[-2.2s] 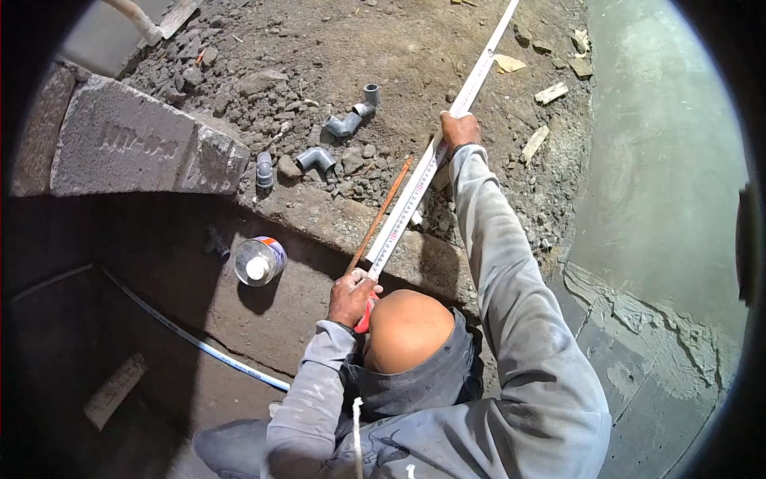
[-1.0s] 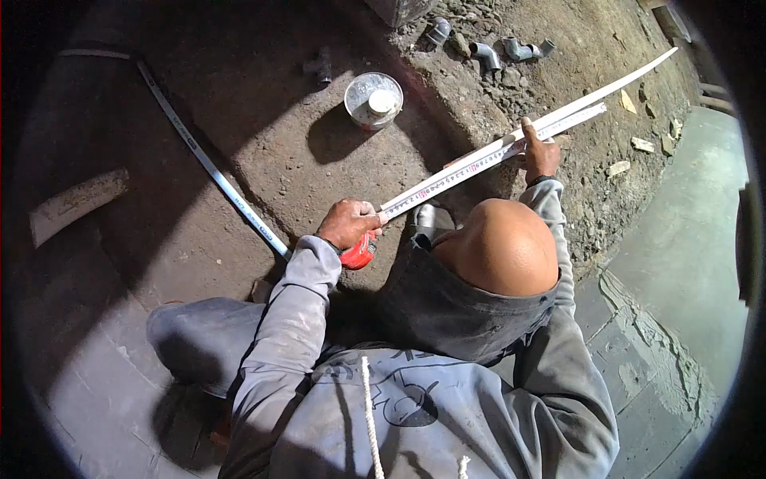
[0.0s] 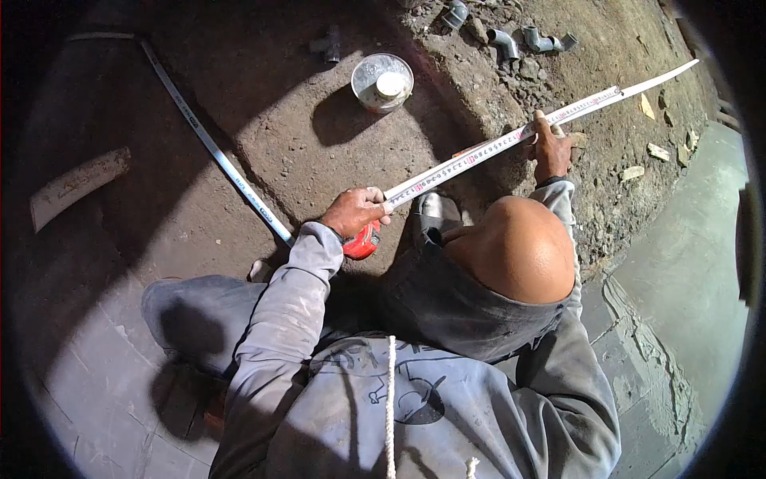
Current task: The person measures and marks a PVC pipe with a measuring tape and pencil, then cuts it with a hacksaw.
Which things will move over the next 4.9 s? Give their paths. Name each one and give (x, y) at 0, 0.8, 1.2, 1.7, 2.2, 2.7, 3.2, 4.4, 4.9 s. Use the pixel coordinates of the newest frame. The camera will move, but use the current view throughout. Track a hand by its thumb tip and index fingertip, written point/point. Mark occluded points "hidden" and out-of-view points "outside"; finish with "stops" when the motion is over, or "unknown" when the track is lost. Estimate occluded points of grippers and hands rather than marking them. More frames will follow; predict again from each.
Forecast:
long white PVC pipe: (546, 121) (547, 123) (546, 124) (547, 123) (560, 121) (562, 120) (568, 119) (581, 121) (579, 118)
right hand: (540, 114)/(534, 124) (540, 119)/(536, 132) (539, 119)/(536, 132) (541, 119)/(537, 132) (540, 120)/(539, 132) (540, 121)/(539, 133) (541, 123)/(537, 133) (517, 56)/(512, 55) (508, 26)/(508, 26)

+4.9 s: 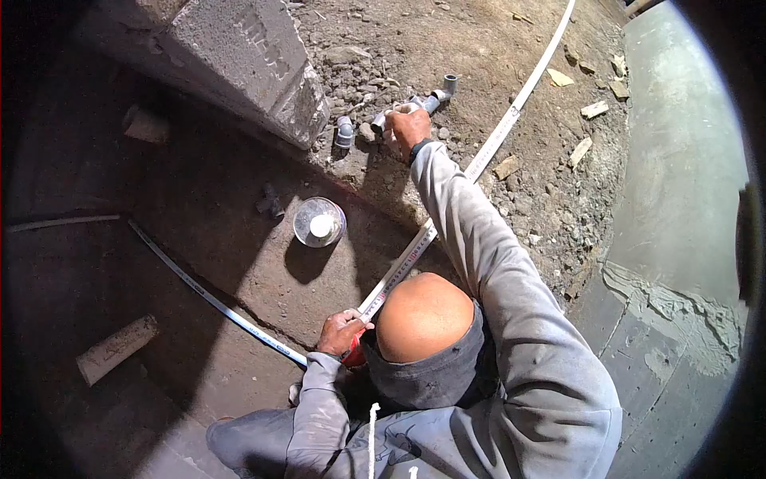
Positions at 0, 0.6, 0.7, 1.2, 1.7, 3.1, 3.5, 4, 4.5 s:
long white PVC pipe: (486, 154) (487, 150) (488, 149) (484, 153) (472, 165) (500, 137) (503, 129) (498, 130) (486, 153)
red tape measure: (354, 353) (355, 351) (356, 352) (358, 349) (359, 347) (356, 348) (358, 347) (357, 349) (295, 362)
gray PVC elbow fitting: (383, 120) (383, 122) (384, 122) (386, 124) (399, 127) stops
left hand: (365, 319)/(365, 321) (365, 319)/(365, 320) (365, 319)/(365, 320) (362, 320)/(365, 322) (362, 321)/(365, 324) (367, 317)/(368, 323) (367, 317)/(369, 322) (365, 318)/(367, 323) (293, 335)/(297, 336)
right hand: (388, 113)/(391, 111) (391, 121)/(393, 115) (392, 122)/(394, 116) (396, 123)/(401, 119) (414, 149)/(416, 144) (512, 119)/(516, 127) (518, 105)/(517, 107) stops

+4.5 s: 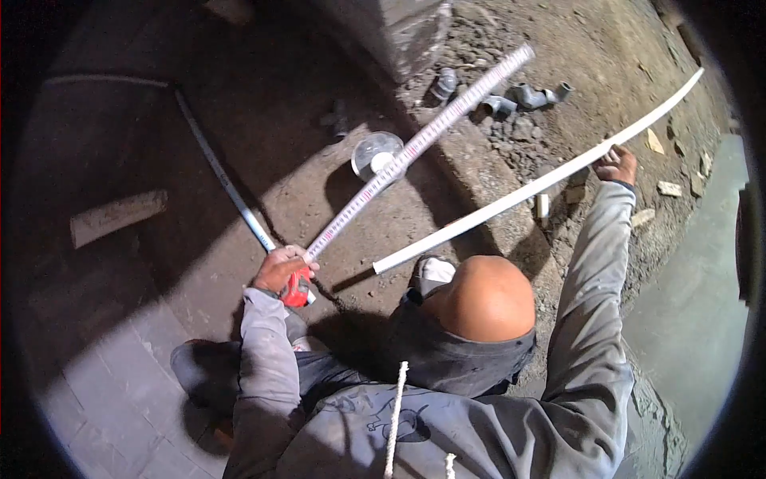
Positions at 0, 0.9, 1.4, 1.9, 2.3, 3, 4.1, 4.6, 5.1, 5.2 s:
long white PVC pipe: (563, 171) (497, 185) (462, 168) (452, 172) (447, 175) (398, 133) (297, 203) (310, 190) stops
red tape measure: (297, 289) (231, 285) (226, 273) (222, 260) stops
orange hacksaw blade: (468, 219) (487, 208) (507, 203) (507, 201) (509, 198) (511, 200) (288, 179) (292, 178) (294, 176) (288, 167)
left hand: (308, 262)/(312, 263) (220, 274)/(217, 274) (202, 217)/(197, 214) (417, 186)/(412, 173) (416, 193)/(406, 186) (323, 172)/(317, 178) (266, 228)/(267, 227) (278, 215)/(278, 209) (278, 210)/(280, 208) (278, 208)/(279, 207)
right hand: (616, 145)/(609, 142) (566, 153)/(557, 152) (497, 160)/(494, 164) (433, 191)/(429, 186) (428, 194)/(422, 190) (525, 201)/(525, 181) (298, 276)/(298, 237) (279, 247)/(288, 238) (283, 244)/(290, 235) (280, 236)/(286, 228)

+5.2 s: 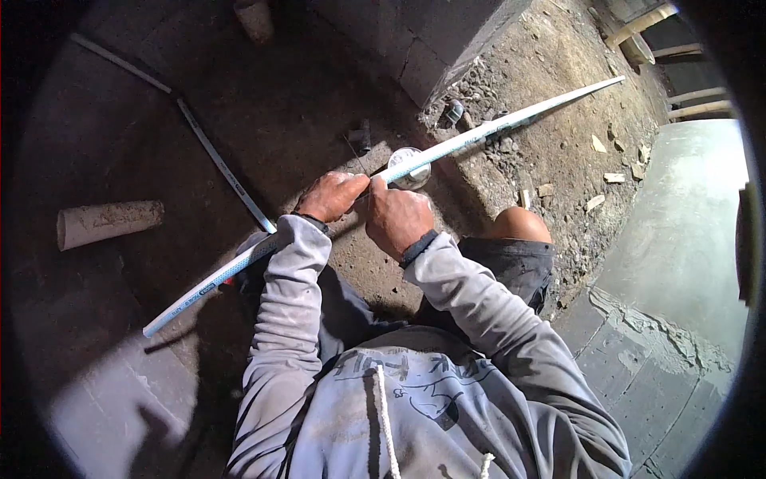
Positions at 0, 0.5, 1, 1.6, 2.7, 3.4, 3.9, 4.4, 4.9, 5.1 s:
long white PVC pipe: (388, 176) (389, 175) (397, 173) (387, 175) (384, 180) (383, 183) (383, 193) (385, 186) (395, 201) (392, 198)
orange hacksaw blade: (358, 162) (372, 175) (370, 161) (376, 180) (374, 190) (362, 170) (366, 179) (364, 169) (373, 182) (375, 195)
left hand: (358, 191)/(358, 191) (365, 183)/(362, 195) (368, 183)/(363, 194) (367, 198)/(358, 193) (372, 212)/(358, 207) (355, 204)/(353, 198) (372, 212)/(357, 204) (369, 208)/(360, 203) (376, 224)/(365, 217) (380, 226)/(361, 217)
right hand: (379, 205)/(383, 200) (391, 222)/(395, 215) (384, 204)/(389, 196) (396, 225)/(401, 216) (395, 237)/(399, 222) (379, 209)/(387, 202) (390, 231)/(395, 220) (385, 219)/(390, 206) (389, 226)/(395, 219) (397, 246)/(402, 235)

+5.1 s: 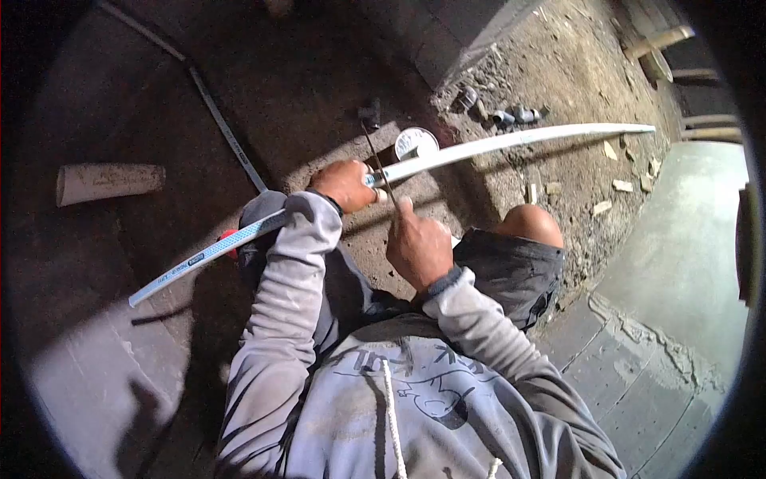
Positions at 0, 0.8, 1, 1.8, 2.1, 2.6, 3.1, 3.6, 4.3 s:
orange hacksaw blade: (379, 166) (368, 147) (380, 165) (374, 156) (369, 148) (370, 155) (374, 171) (369, 158) (379, 185)
left hand: (382, 200)/(363, 190) (371, 191)/(357, 186) (379, 192)/(364, 185) (381, 201)/(365, 188) (378, 199)/(365, 186) (369, 187)/(356, 179) (367, 185)/(355, 180) (375, 193)/(358, 182) (376, 202)/(360, 190)
right hand: (398, 222)/(405, 211) (389, 202)/(394, 192) (395, 218)/(402, 210) (393, 212)/(398, 202) (387, 205)/(394, 194) (387, 203)/(394, 198) (390, 216)/(396, 208) (384, 206)/(390, 194) (392, 232)/(399, 221)

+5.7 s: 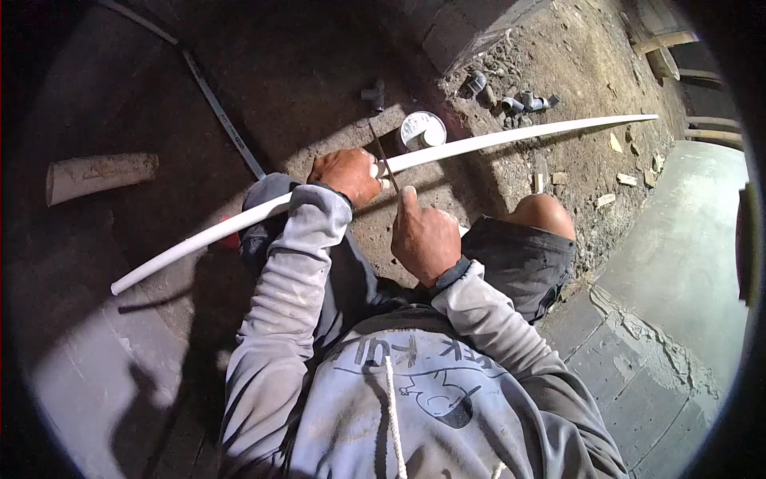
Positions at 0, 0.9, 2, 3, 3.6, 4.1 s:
orange hacksaw blade: (385, 160) (381, 155) (379, 138) (370, 136) (368, 132) (388, 167)
left hand: (380, 183)/(364, 174) (375, 190)/(365, 177) (376, 183)/(362, 175) (378, 188)/(354, 185) (365, 186)/(354, 185) (388, 200)/(361, 189)
right hand: (401, 208)/(406, 197) (397, 211)/(402, 198) (396, 199)/(403, 187) (394, 198)/(395, 187) (387, 197)/(392, 182) (404, 225)/(410, 205)

